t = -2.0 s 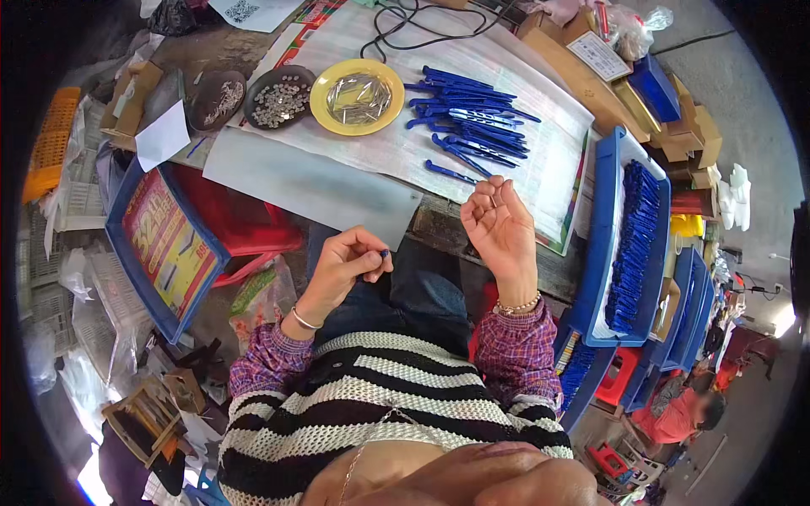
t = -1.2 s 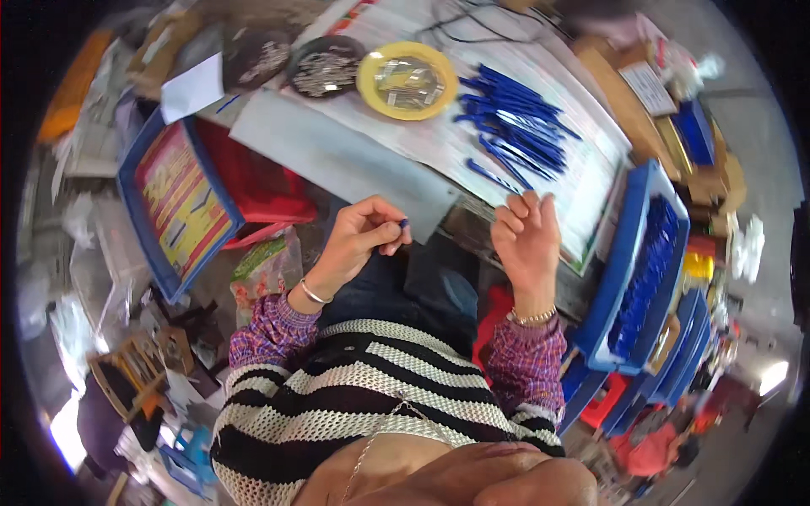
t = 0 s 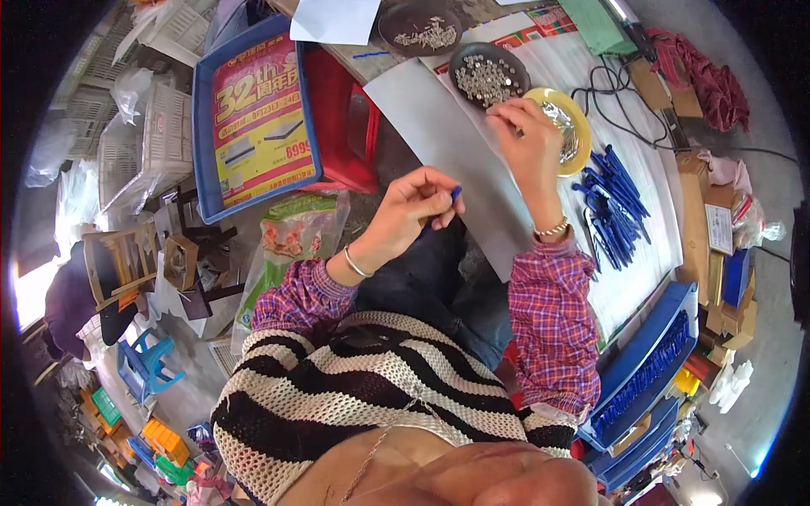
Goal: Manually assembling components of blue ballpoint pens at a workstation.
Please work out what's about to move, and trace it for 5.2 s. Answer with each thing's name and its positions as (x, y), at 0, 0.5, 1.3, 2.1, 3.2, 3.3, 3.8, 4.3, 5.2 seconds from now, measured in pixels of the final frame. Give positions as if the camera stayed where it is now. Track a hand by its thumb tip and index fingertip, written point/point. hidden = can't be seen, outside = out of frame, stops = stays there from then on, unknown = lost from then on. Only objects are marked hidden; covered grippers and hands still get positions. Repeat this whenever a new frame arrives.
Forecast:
blue plastic pen piece: (445, 202) (494, 229) (523, 271) (530, 265) (526, 265) (529, 266) (512, 231) (492, 197) (540, 307)
left hand: (447, 197)/(453, 190) (488, 228)/(494, 218) (516, 272)/(520, 264) (519, 262)/(529, 259) (521, 265)/(528, 262) (522, 268)/(530, 266) (433, 154)/(435, 151) (514, 230)/(520, 228) (527, 300)/(541, 300)
right hand: (495, 120)/(498, 112) (518, 245)/(522, 235) (529, 277)/(541, 266) (537, 271)/(532, 265) (537, 268)/(537, 263) (528, 269)/(532, 270) (534, 282)/(532, 280) (535, 282)/(532, 270) (542, 323)/(544, 313)

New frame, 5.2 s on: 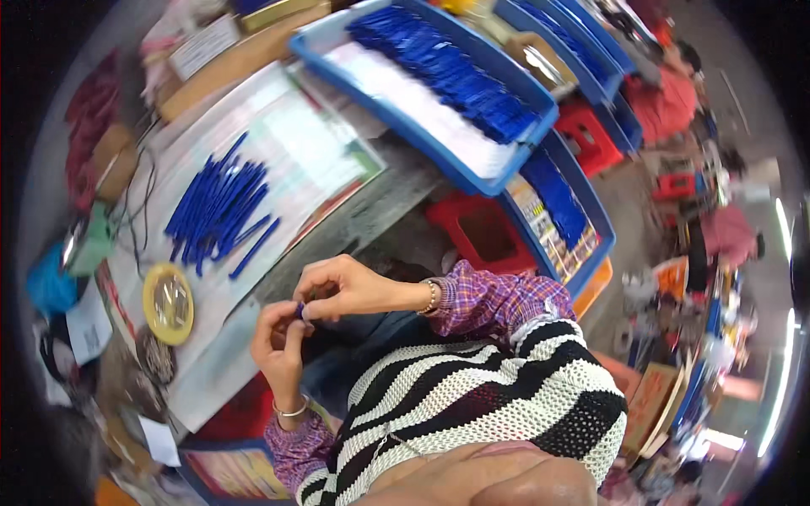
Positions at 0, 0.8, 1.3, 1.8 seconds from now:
blue plastic pen piece: (300, 310) (575, 250) (570, 251) hidden
left hand: (300, 319)/(295, 306) (293, 293)/(294, 282) (294, 290)/(293, 278) (306, 295)/(308, 285)
right hand: (312, 312)/(305, 305) (579, 233)/(580, 230) (579, 232)/(584, 231) (592, 159)/(590, 152)

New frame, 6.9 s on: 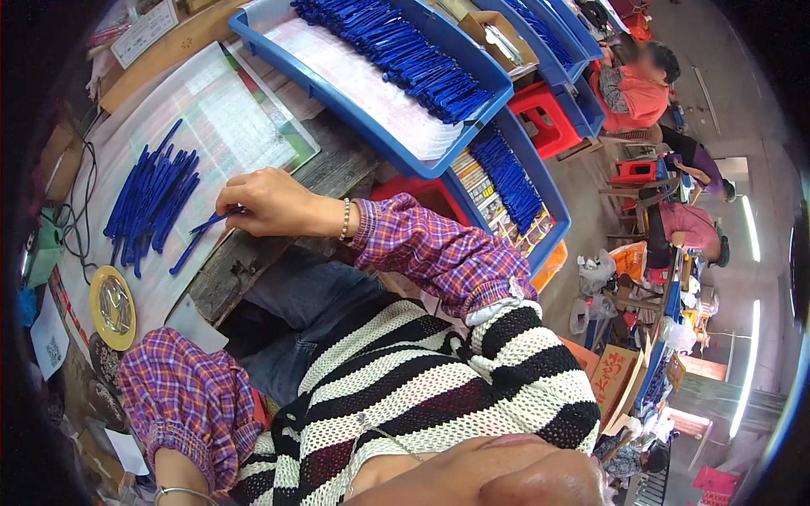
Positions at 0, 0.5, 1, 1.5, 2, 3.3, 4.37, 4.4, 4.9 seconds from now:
blue plastic pen piece: (218, 219) (211, 222) (195, 233) (204, 228) (234, 195) (242, 201) (232, 255) (233, 253) (267, 262)
thin metal pin: hidden hidden hidden hidden hidden hidden (120, 305) (121, 303) (176, 279)
right hand: (228, 228)/(223, 214) (226, 228)/(220, 217) (225, 230)/(218, 218) (231, 223)/(225, 211) (230, 200)/(225, 192) (241, 206)/(240, 201) (239, 265)/(223, 246) (239, 265)/(223, 247) (273, 273)/(262, 256)

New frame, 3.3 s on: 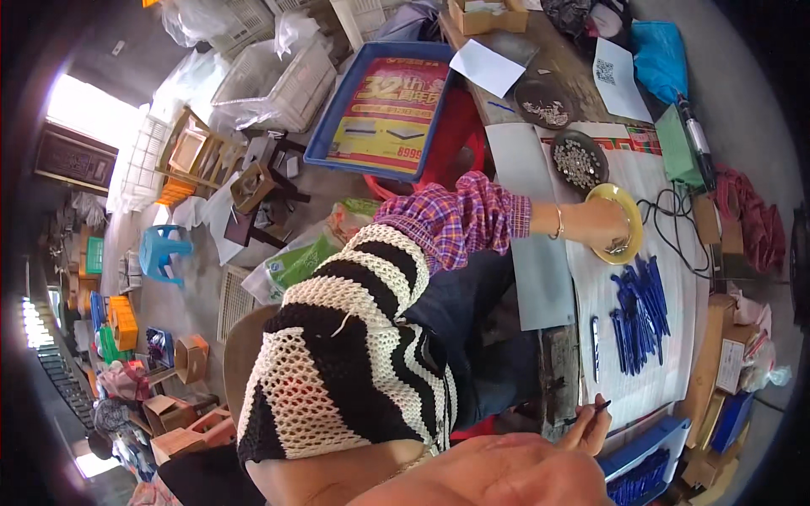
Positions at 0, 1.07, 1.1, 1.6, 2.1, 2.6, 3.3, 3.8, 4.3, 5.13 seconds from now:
blue plastic pen piece: (595, 409) (580, 397) (581, 400) (559, 419) (550, 422) (549, 405) (542, 399) (542, 396) (547, 380) (529, 345)
thin metal pin: hidden (621, 255) (624, 265) (605, 353) (564, 392) (562, 392) (558, 393) (557, 391) hidden hidden
left hand: (608, 242)/(609, 239) (625, 249)/(624, 247) (626, 261)/(626, 258) (613, 353)/(620, 350) (574, 388)/(579, 386) (563, 383)/(565, 381) (560, 387)/(563, 384) (556, 385)/(564, 385) (566, 361)/(571, 361) (535, 101)/(540, 98)
right hand: (593, 408)/(595, 405) (572, 398)/(589, 395) (572, 399)/(589, 397) (551, 420)/(564, 418) (541, 422)/(555, 418) (538, 412)/(550, 407) (537, 407)/(544, 396) (538, 402)/(542, 389) (542, 390)/(544, 378) (528, 354)/(526, 342)

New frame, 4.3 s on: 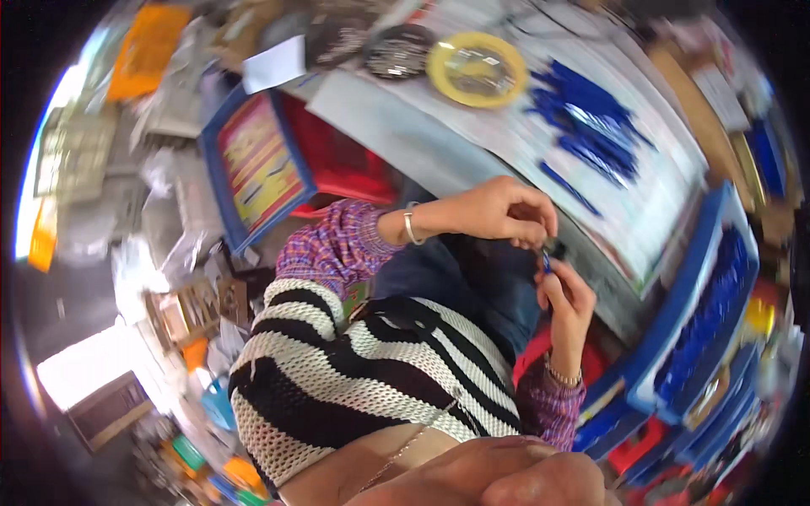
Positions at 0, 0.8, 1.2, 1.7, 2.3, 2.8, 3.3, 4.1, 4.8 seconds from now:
blue plastic pen piece: (547, 263) (500, 247) (511, 247) (514, 255) (509, 265) (509, 263) (528, 260) (509, 237) (417, 162)
left hand: (541, 236)/(548, 233) (335, 50)/(338, 43) (337, 43)/(335, 40) (453, 150)/(457, 147) (503, 251)/(511, 250) (503, 250)/(511, 249) (507, 250)/(522, 244) (498, 241)/(505, 234) (411, 161)/(420, 159)
right hand: (549, 276)/(542, 263) (504, 256)/(497, 246) (514, 257)/(507, 245) (518, 266)/(521, 251) (515, 276)/(524, 263) (514, 273)/(522, 261) (540, 267)/(538, 252) (513, 251)/(518, 234) (460, 142)/(448, 130)

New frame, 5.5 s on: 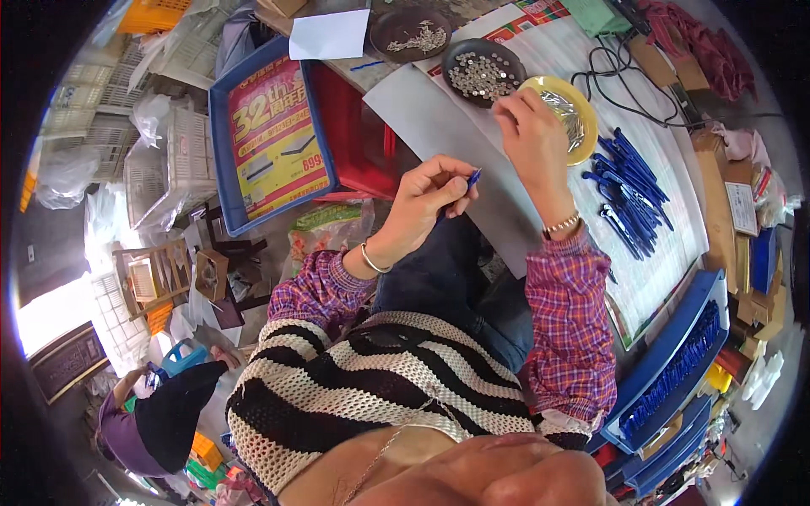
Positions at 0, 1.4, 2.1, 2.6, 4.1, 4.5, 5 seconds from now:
blue plastic pen piece: (466, 187) (557, 271) (565, 279) (565, 276) (563, 275) (559, 278) (466, 183)
left hand: (463, 182)/(471, 176) (542, 267)/(549, 259) (557, 280)/(567, 272) (553, 276)/(565, 270) (551, 274)/(564, 268) (552, 277)/(560, 271) (495, 197)/(505, 200)
right hand: (507, 119)/(504, 108) (556, 286)/(566, 279) (570, 286)/(574, 277) (570, 285)/(569, 273) (564, 283)/(566, 275) (596, 284)/(594, 275) (583, 297)/(580, 289)

